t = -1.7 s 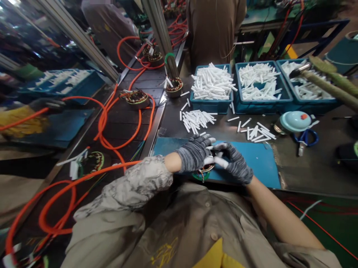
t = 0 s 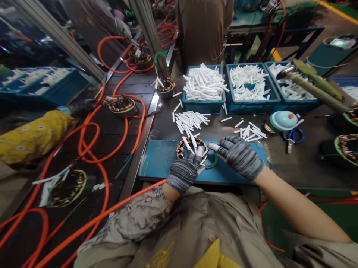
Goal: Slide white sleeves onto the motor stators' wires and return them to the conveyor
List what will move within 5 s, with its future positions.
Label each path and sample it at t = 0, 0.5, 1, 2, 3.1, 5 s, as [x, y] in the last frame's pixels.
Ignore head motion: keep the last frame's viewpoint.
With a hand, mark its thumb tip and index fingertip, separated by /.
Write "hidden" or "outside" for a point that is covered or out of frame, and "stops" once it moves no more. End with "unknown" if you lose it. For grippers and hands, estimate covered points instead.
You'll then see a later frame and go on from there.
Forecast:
copper-wound stator with orange cable: [190, 150] [190, 150] [189, 150] [81, 157] [75, 195] [75, 195]
copper-wound stator with white connector: [121, 106] [121, 106] [121, 106] [121, 106] hidden [190, 179]
white sleeve: [213, 147] [215, 159] [205, 161] hidden hidden hidden
left hand: [203, 165]/[201, 148] [200, 167]/[201, 151] [199, 163]/[198, 150] [100, 165]/[95, 161] unknown
right hand: [216, 152]/[209, 148] [213, 160]/[209, 159] [202, 153]/[207, 173] [223, 162]/[219, 161] [220, 162]/[215, 161] [198, 183]/[188, 160]

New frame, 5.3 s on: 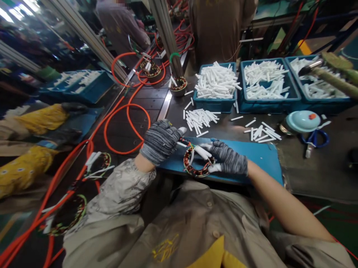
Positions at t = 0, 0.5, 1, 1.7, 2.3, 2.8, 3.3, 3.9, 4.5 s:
left hand: [180, 137]/[183, 131] [212, 138]/[213, 136] [213, 153]/[210, 148] [210, 152]/[205, 152] [209, 156]/[205, 155] [217, 155]/[212, 147] [206, 155]/[210, 147] [206, 154]/[213, 145] [208, 156]/[218, 144]
right hand: [206, 169]/[197, 147] [219, 152]/[220, 151] [224, 148]/[230, 164] [208, 155]/[209, 156] [209, 156]/[207, 156] [231, 158]/[228, 151] [214, 161]/[205, 149] [209, 158]/[203, 157] [206, 156]/[207, 158]

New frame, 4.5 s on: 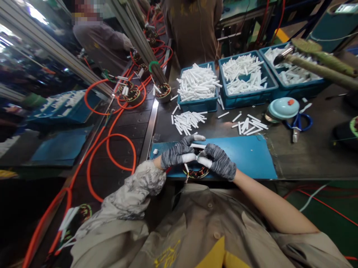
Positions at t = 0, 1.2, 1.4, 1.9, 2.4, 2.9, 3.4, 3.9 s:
copper-wound stator with white connector: [196, 165] [186, 152] stops
white sleeve: hidden hidden hidden hidden hidden [223, 158] [222, 157] [203, 160]
left hand: [196, 158]/[205, 144] [178, 159]/[179, 148] [178, 159]/[182, 151] [198, 165]/[196, 153] [200, 164]/[197, 152] stops
right hand: [196, 157]/[198, 159] [193, 169]/[196, 162] [193, 161]/[196, 170] [216, 149]/[217, 159] [236, 127]/[236, 122] [223, 158]/[217, 155] [220, 161]/[217, 156] [210, 162]/[204, 160]

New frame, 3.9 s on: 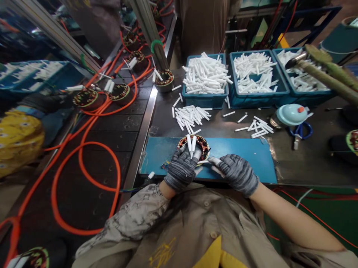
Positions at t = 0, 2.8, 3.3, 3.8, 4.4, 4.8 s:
copper-wound stator with white connector: [194, 150] [31, 185] stops
copper-wound stator with orange cable: hidden hidden hidden hidden [177, 150] [191, 154]
left hand: [202, 163]/[200, 151] [115, 107]/[108, 113] unknown
right hand: [214, 163]/[207, 160] [218, 163]/[212, 161] [217, 161]/[211, 161] [218, 162]/[212, 161] [175, 169]/[169, 150] [198, 170]/[194, 164]

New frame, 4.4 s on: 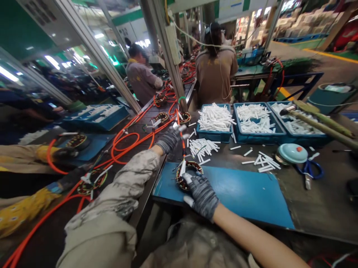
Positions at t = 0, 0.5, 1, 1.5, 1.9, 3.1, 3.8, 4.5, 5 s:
copper-wound stator with orange cable: [189, 176] [201, 181] [211, 178] [212, 179] [210, 181] [211, 182] [206, 182] [206, 185] [210, 187]
left hand: [177, 139]/[185, 138] [175, 189]/[174, 183] [209, 168]/[212, 163] [214, 181]/[213, 177] [212, 186]/[209, 182] unknown
right hand: [186, 195]/[182, 175] [208, 198]/[204, 192] [228, 189]/[221, 177] [226, 186]/[219, 176] [216, 182]/[215, 188] [226, 191]/[222, 180] [212, 190]/[211, 185] [219, 198]/[216, 190] [224, 202]/[218, 191]

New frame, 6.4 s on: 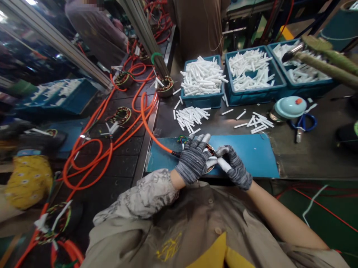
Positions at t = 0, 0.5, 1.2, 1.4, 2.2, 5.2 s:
copper-wound stator with orange cable: [204, 159] [202, 158] [195, 148] [195, 148] [195, 148] outside
white sleeve: hidden [241, 126] [226, 154] [215, 155] [221, 153] hidden
left hand: [214, 163]/[210, 154] [193, 170]/[201, 152] [203, 160]/[200, 148] [203, 160]/[199, 150] [203, 161]/[199, 151] [86, 119]/[80, 120]
right hand: [219, 158]/[219, 157] [240, 133]/[239, 130] [221, 155]/[219, 152] [215, 159]/[209, 154] [212, 156]/[211, 155] [235, 151]/[237, 140]

